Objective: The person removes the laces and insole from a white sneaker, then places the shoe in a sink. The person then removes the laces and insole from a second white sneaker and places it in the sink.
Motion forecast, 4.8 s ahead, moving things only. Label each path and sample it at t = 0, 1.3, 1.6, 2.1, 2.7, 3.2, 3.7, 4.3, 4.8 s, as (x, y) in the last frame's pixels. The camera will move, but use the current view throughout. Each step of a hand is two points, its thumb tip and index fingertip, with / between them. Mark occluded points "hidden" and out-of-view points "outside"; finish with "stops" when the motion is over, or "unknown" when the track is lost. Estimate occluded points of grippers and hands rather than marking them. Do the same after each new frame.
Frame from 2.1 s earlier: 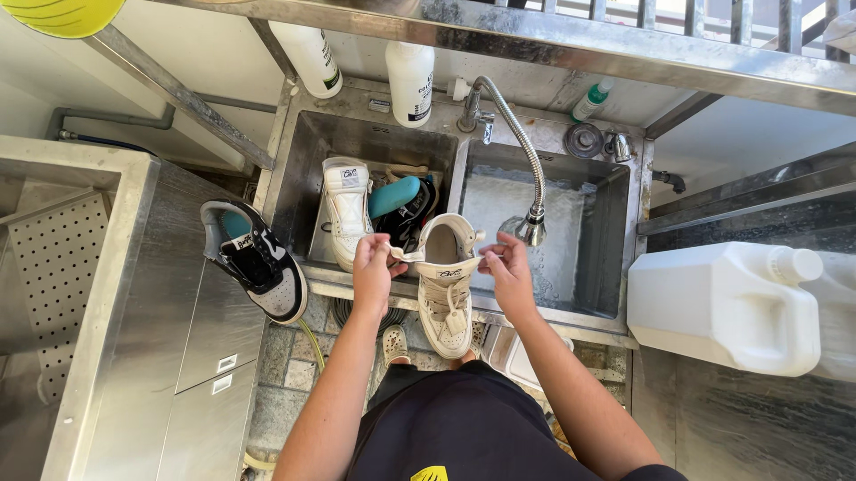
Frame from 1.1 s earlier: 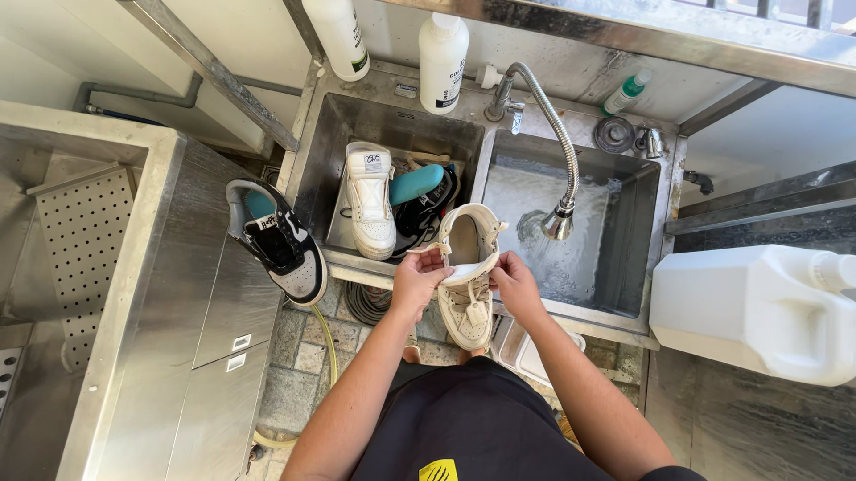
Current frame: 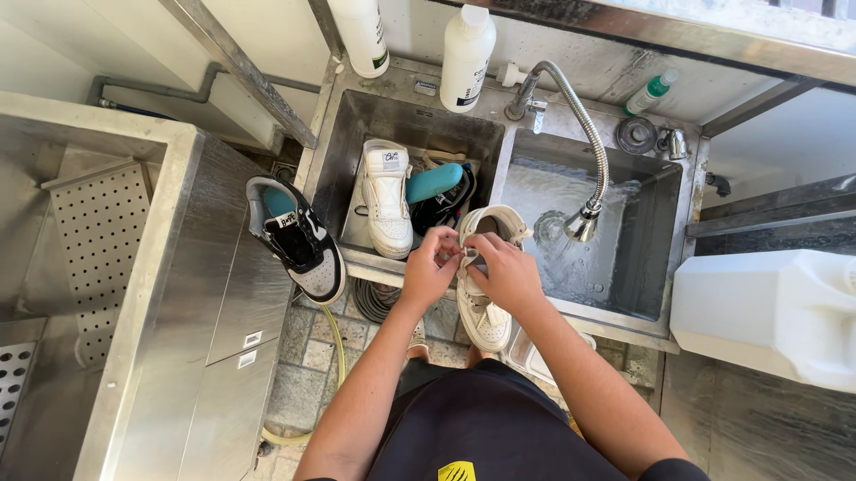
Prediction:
white sneaker with beige laces: (487, 283) (484, 283) (488, 281) (488, 278) (491, 275) (489, 270) (492, 268) stops
beige shoelace: (480, 302) (480, 293) (482, 284) (485, 275) (486, 292) (501, 288) (503, 286) (507, 295) (507, 295)
left hand: (459, 256)/(453, 235) (468, 253)/(466, 261) (468, 265)/(469, 268) (453, 236)/(455, 257) (462, 317)/(454, 324) (510, 251)/(505, 248) (504, 254)/(508, 253) (502, 256)/(529, 233) (508, 257)/(535, 230)
right hand: (468, 270)/(471, 251) (472, 241)/(465, 223) (464, 226)/(466, 214) (463, 226)/(467, 218) (465, 226)/(469, 207) (527, 239)/(524, 236) (527, 246)/(528, 243) (520, 248)/(522, 246) (528, 252)/(524, 246)

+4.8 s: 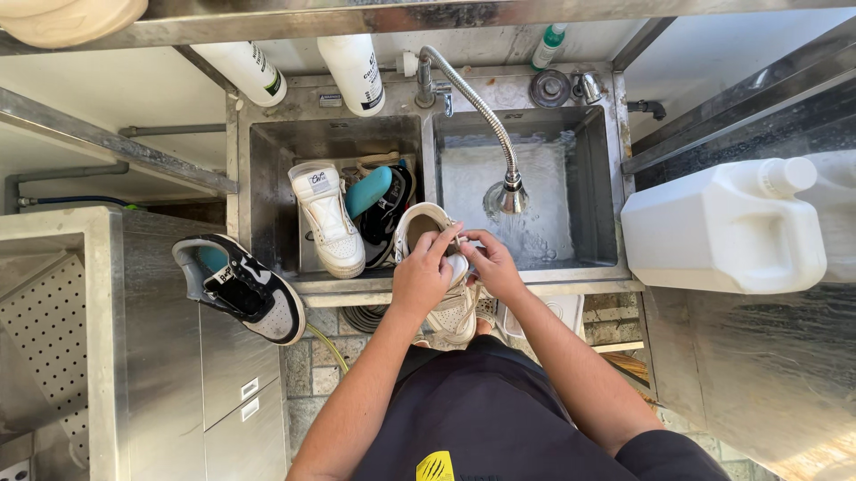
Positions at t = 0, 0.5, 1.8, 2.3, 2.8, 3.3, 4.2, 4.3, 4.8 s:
beige shoelace: (457, 295) (481, 279) (464, 281) (467, 278) (484, 269) (489, 278) (481, 275) (478, 280) (444, 276)
left hand: (445, 260)/(458, 228) (451, 262)/(466, 231) (454, 238)/(451, 213) (465, 254)/(468, 205) (459, 254)/(465, 200) (489, 251)/(471, 244) (483, 261)/(468, 264) (482, 277)/(461, 280) (364, 248)/(358, 235)
right hand: (468, 246)/(464, 241) (456, 154)/(464, 130) (472, 239)/(465, 235) (495, 240)/(479, 239) (534, 249)/(526, 263) (500, 261)/(500, 246) (483, 234)/(483, 230) (491, 228)/(493, 225) (476, 241)/(476, 243)

